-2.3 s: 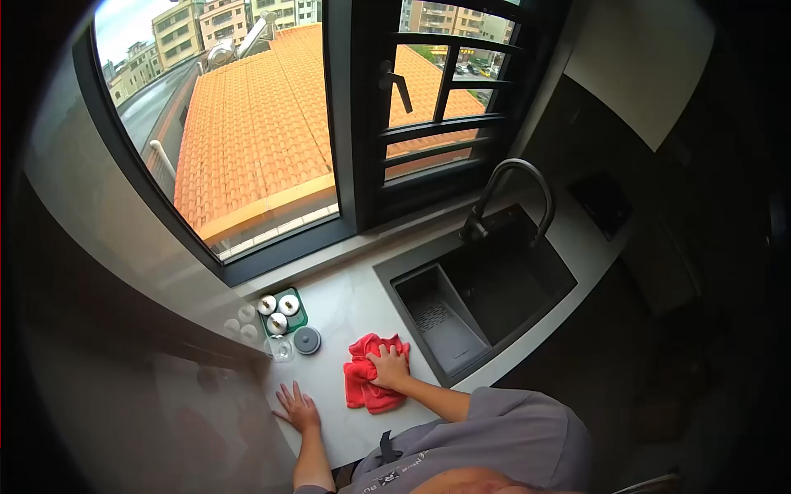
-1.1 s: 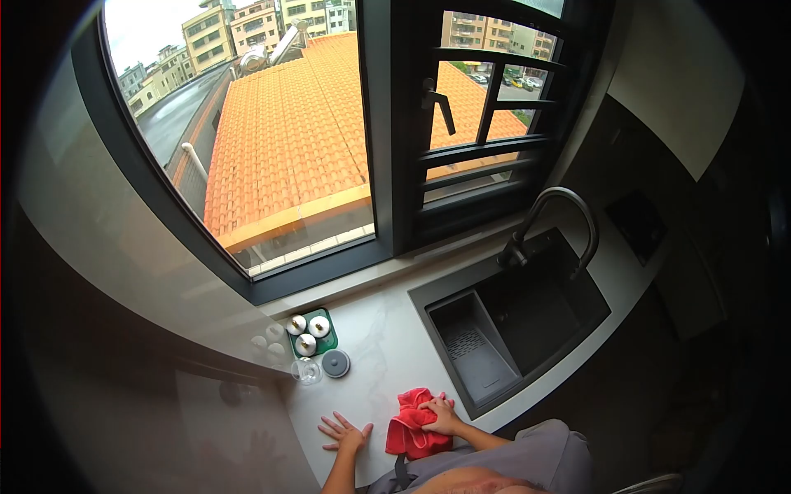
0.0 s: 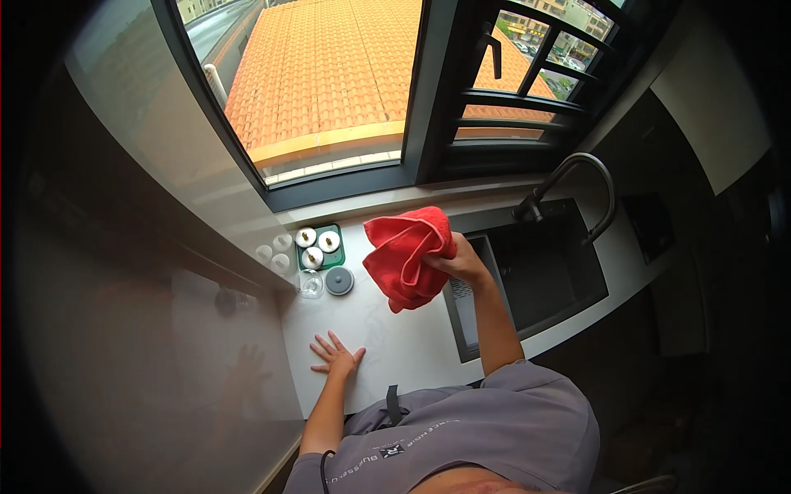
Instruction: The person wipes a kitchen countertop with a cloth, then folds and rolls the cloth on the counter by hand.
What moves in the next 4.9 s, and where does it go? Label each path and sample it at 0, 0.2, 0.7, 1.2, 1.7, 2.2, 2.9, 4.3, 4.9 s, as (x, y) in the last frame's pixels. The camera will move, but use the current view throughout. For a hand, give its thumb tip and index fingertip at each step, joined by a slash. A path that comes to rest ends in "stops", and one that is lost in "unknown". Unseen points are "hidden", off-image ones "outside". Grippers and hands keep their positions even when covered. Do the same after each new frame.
red cloth: (407, 256) (414, 272) (404, 297) (401, 260) (407, 321) (396, 263) (399, 313) (376, 334) (335, 349)
right hand: (422, 258)/(418, 247) (443, 240)/(428, 232) (392, 308)/(405, 275) (397, 265)/(401, 235) (401, 326)/(406, 299) (393, 296)/(402, 265) (460, 334)/(466, 314) (421, 341)/(452, 298) unknown

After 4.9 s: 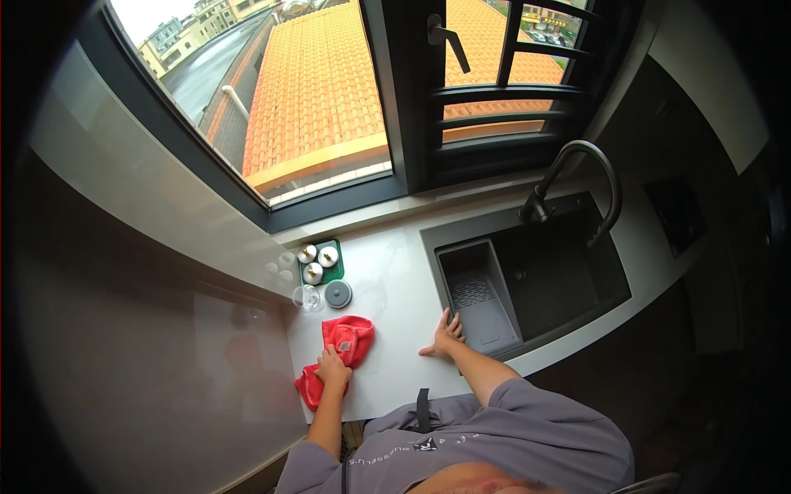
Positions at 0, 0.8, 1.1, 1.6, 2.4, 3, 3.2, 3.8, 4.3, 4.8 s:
red cloth: (334, 359) (351, 352) (376, 340) (332, 368) (356, 357) (397, 349) (347, 372) (413, 336) (320, 381) (413, 341)
left hand: (346, 369)/(330, 350) (356, 363)/(357, 343) (388, 351)/(386, 331) (341, 377)/(334, 360) (364, 366)/(362, 347) (410, 365)/(405, 347) (358, 374)/(343, 357) (430, 340)/(414, 329) (322, 375)/(302, 372) (429, 344)/(412, 331)

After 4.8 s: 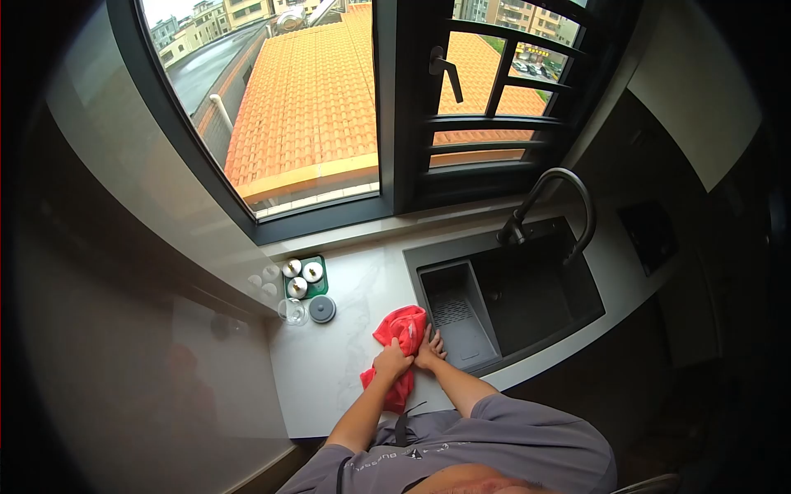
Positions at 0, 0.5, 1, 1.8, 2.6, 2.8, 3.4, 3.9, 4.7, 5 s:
red cloth: (397, 356) (308, 389) (364, 373) (379, 369) (386, 366) (316, 389) (378, 364) (311, 391) (301, 401) (354, 369)
left hand: (412, 358)/(395, 346) (315, 384)/(292, 382) (371, 372)/(353, 360) (387, 378)/(373, 361) (391, 378)/(382, 358) (322, 394)/(308, 377) (389, 374)/(376, 358) (317, 386)/(297, 380) (307, 400)/(285, 395) (376, 372)/(356, 359)

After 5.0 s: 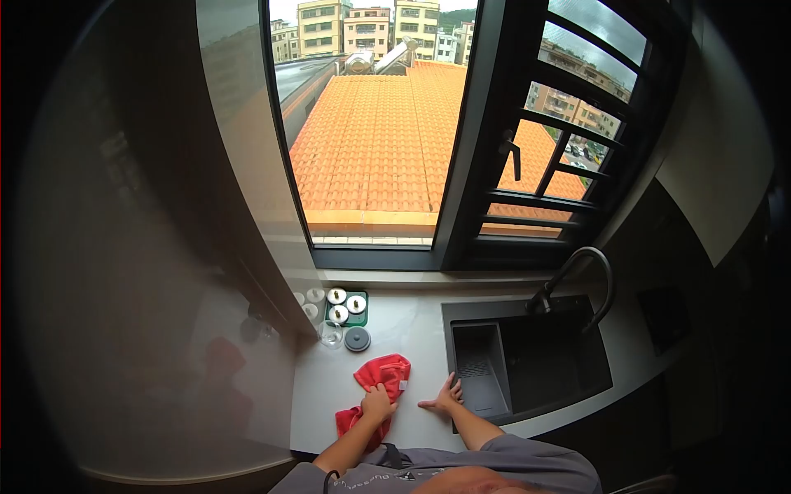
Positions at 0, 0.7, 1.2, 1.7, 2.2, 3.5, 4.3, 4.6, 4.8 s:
red cloth: (376, 398) (332, 406) (404, 395) (385, 389) (445, 388) (422, 387) stops
left hand: (396, 405)/(380, 389) (347, 409)/(320, 393) (407, 407)/(402, 388) outside (285, 466)/(317, 466) (310, 435)/(336, 440) (322, 427)/(339, 431) (329, 428)/(343, 432) (331, 428)/(346, 432)
right hand: (418, 405)/(457, 373) (419, 405)/(457, 373) (414, 385)/(431, 365) (375, 389)/(375, 366) (443, 376)/(457, 358) (410, 387)/(415, 363) stops

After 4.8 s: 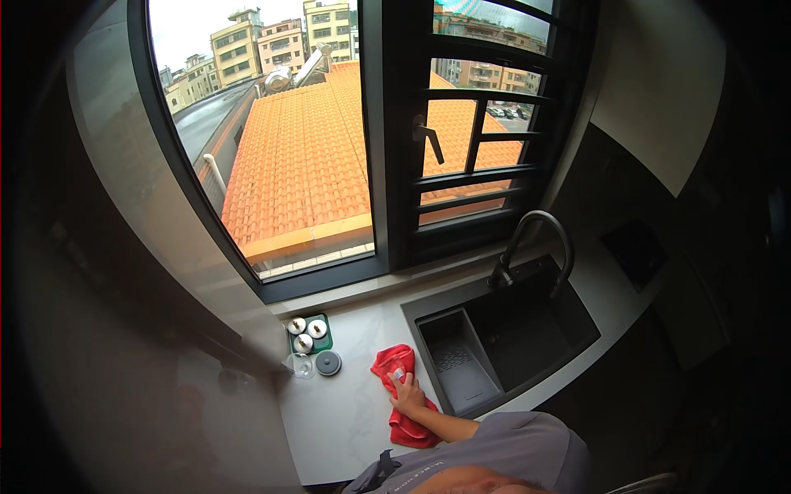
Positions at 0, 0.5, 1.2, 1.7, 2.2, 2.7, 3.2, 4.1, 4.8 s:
red cloth: (404, 394) (404, 395) (405, 395) (405, 395) (406, 392) (399, 397) (395, 366) (384, 361) (389, 360)
left hand: (323, 461)/(339, 460) (334, 465)/(347, 463) (341, 473)/(350, 471) (341, 461)/(334, 453) (324, 445)/(309, 428) stops
right hand: (392, 397)/(390, 373) (392, 397)/(390, 373) (393, 397)/(390, 373) (392, 397)/(390, 373) (395, 397)/(398, 368) (393, 409)/(390, 384) (391, 365)/(389, 341) (384, 362)/(381, 335) (388, 357)/(385, 333)

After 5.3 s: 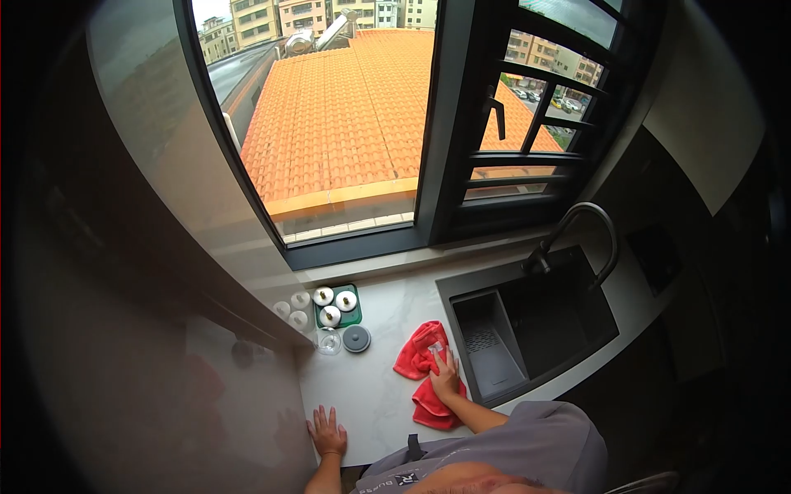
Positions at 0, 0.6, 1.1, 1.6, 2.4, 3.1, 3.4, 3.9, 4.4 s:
red cloth: (431, 374) (438, 385) (424, 345) (429, 380) (424, 383) (424, 387) (416, 346) (419, 366) (414, 329)
right hand: (430, 370)/(435, 347) (441, 391)/(445, 367) (420, 342)/(422, 317) (432, 409)/(440, 375) (428, 409)/(434, 378) (432, 413)/(434, 385) (416, 360)/(424, 332) (426, 390)/(429, 361) (415, 343)/(418, 313)

